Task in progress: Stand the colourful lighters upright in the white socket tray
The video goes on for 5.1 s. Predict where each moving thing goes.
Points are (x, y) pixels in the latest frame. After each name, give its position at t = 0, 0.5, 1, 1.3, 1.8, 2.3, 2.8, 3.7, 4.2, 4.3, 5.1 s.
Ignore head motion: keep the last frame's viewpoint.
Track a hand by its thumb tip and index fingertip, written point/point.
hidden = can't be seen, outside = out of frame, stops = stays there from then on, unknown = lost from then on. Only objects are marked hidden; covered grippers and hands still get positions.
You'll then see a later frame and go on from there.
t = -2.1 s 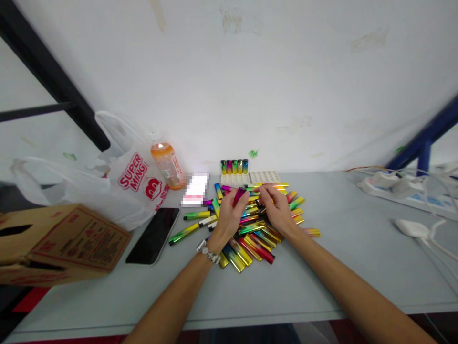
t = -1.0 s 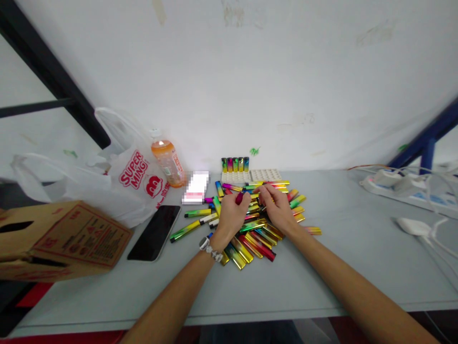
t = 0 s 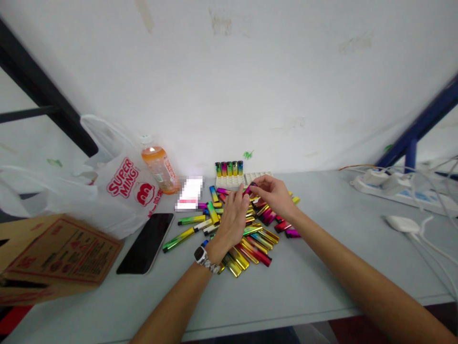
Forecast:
magenta and gold lighter: (249, 189) (248, 166) (247, 167) (249, 166) (245, 168) stops
red and gold lighter: hidden hidden hidden hidden hidden hidden (241, 205) (236, 205) (235, 205) (236, 204) (251, 192)
left hand: (246, 198)/(247, 186) (253, 203)/(249, 197) (254, 203)/(251, 200) (254, 203)/(252, 202) (256, 207)/(253, 203) (250, 205)/(251, 205) (238, 189)/(249, 193) (249, 196)/(245, 205) (245, 199)/(244, 202) (247, 198)/(243, 202) (257, 204)/(252, 186)
right hand: (250, 187)/(253, 185) (250, 164)/(247, 162) (249, 168)/(245, 160) (251, 170)/(251, 157) (258, 173)/(261, 166) (263, 190)/(263, 186) (240, 200)/(238, 192) (255, 207)/(250, 200) (255, 209)/(248, 202) (252, 207)/(248, 203) (252, 186)/(254, 186)

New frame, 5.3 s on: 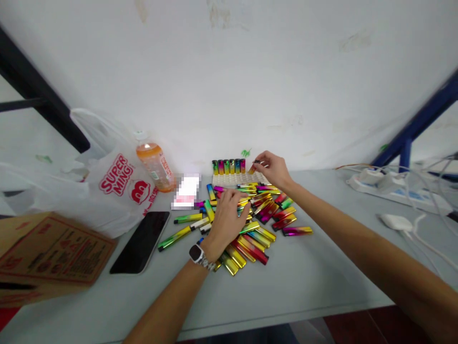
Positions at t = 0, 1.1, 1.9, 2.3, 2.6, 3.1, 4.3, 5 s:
red and gold lighter: hidden hidden hidden (231, 200) (230, 197) (232, 205) hidden (261, 171)
left hand: (249, 203)/(250, 196) (242, 207)/(242, 204) (241, 203)/(238, 201) (249, 196)/(244, 198) (239, 188)/(241, 198) (242, 200)/(237, 213) (239, 194)/(246, 204) (253, 199)/(250, 192)
right hand: (254, 166)/(256, 164) (250, 161)/(246, 163) (246, 175)/(244, 169) (254, 185)/(251, 190) (254, 188)/(250, 195) (249, 192)/(245, 197) (242, 198)/(249, 206) (263, 168)/(266, 164)

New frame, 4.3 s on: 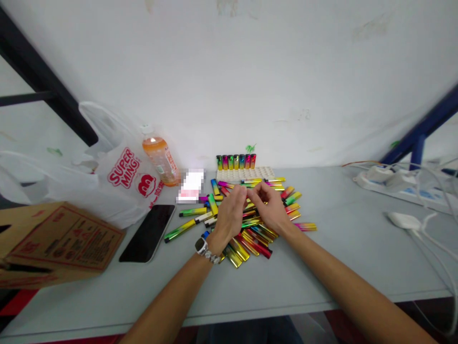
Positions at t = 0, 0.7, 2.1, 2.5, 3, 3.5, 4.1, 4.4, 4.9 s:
copper and gold lighter: hidden hidden hidden (260, 195) (260, 176) (264, 188) (265, 190) (264, 190) (270, 173)
left hand: (244, 188)/(250, 198) (257, 194)/(255, 186) (247, 194)/(250, 197) (246, 196)/(251, 197) (245, 192)/(248, 192) (251, 194)/(252, 196) stops
right hand: (246, 192)/(253, 200) (268, 163)/(271, 159) (261, 168)/(257, 167) (264, 205)/(260, 199) (258, 174)/(255, 178) (264, 179)/(263, 197) (264, 178)/(264, 200) (264, 177)/(258, 196) (262, 174)/(263, 172)

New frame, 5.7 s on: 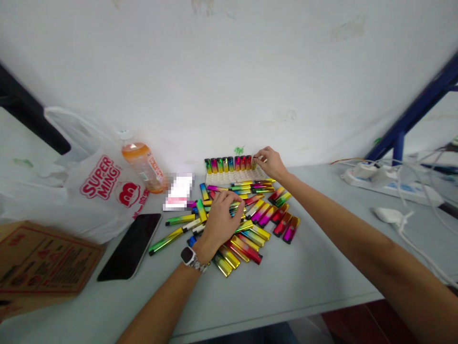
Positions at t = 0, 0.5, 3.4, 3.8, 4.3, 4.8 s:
green and gold lighter: hidden hidden (257, 196) (259, 176) (262, 161) (261, 161)
right hand: (255, 160)/(254, 160) (255, 170)/(254, 158) (257, 180)/(250, 200) (257, 170)/(256, 174) (263, 159)/(262, 155) (261, 157)/(259, 157)

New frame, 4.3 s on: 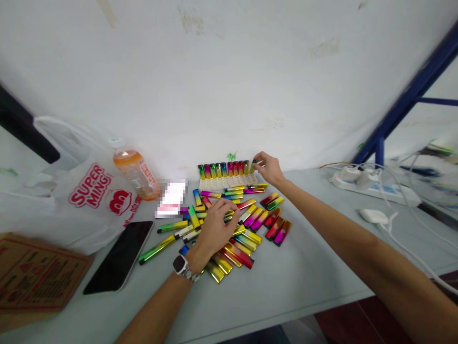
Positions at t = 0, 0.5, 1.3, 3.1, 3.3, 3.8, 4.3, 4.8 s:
purple and gold lighter: hidden hidden (252, 191) hidden (237, 204) (243, 200) (233, 189) (221, 173)
left hand: (239, 210)/(239, 214) (240, 211)/(240, 214) (238, 211)/(238, 214) (228, 203)/(230, 209) (228, 204)/(230, 209) (227, 201)/(230, 208) (228, 203)/(229, 210) (225, 217)/(225, 216)
right hand: (254, 165)/(253, 161) (253, 162)/(251, 163) (252, 198)/(249, 191) unknown

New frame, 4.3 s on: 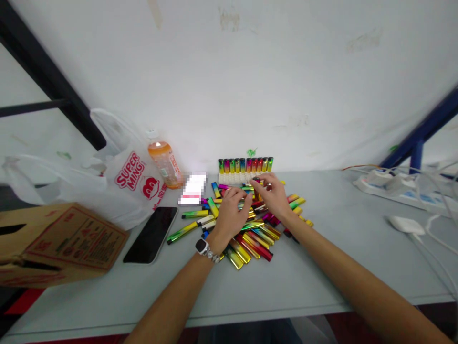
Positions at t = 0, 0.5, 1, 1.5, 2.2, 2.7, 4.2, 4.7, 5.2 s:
purple and gold lighter: (258, 182) (243, 166) (241, 167) (241, 167) (243, 167) (243, 167) (243, 167) (243, 167) hidden
blue and gold lighter: hidden hidden hidden hidden (242, 191) (235, 191) (239, 197) (242, 199) (241, 181)
left hand: (251, 195)/(251, 201) (246, 209)/(245, 208) (246, 211)/(245, 210) (249, 214)/(244, 209) (247, 192)/(244, 185) (245, 186)/(241, 189) (233, 183)/(243, 210) (240, 185)/(242, 209) (231, 184)/(238, 183)
right hand: (252, 181)/(252, 181) (243, 163)/(247, 163) (239, 163)/(239, 163) (242, 161)/(242, 163) (255, 173)/(251, 171) (261, 190)/(256, 193) (252, 195)/(255, 204) (252, 196)/(250, 193) (244, 173)/(244, 169)

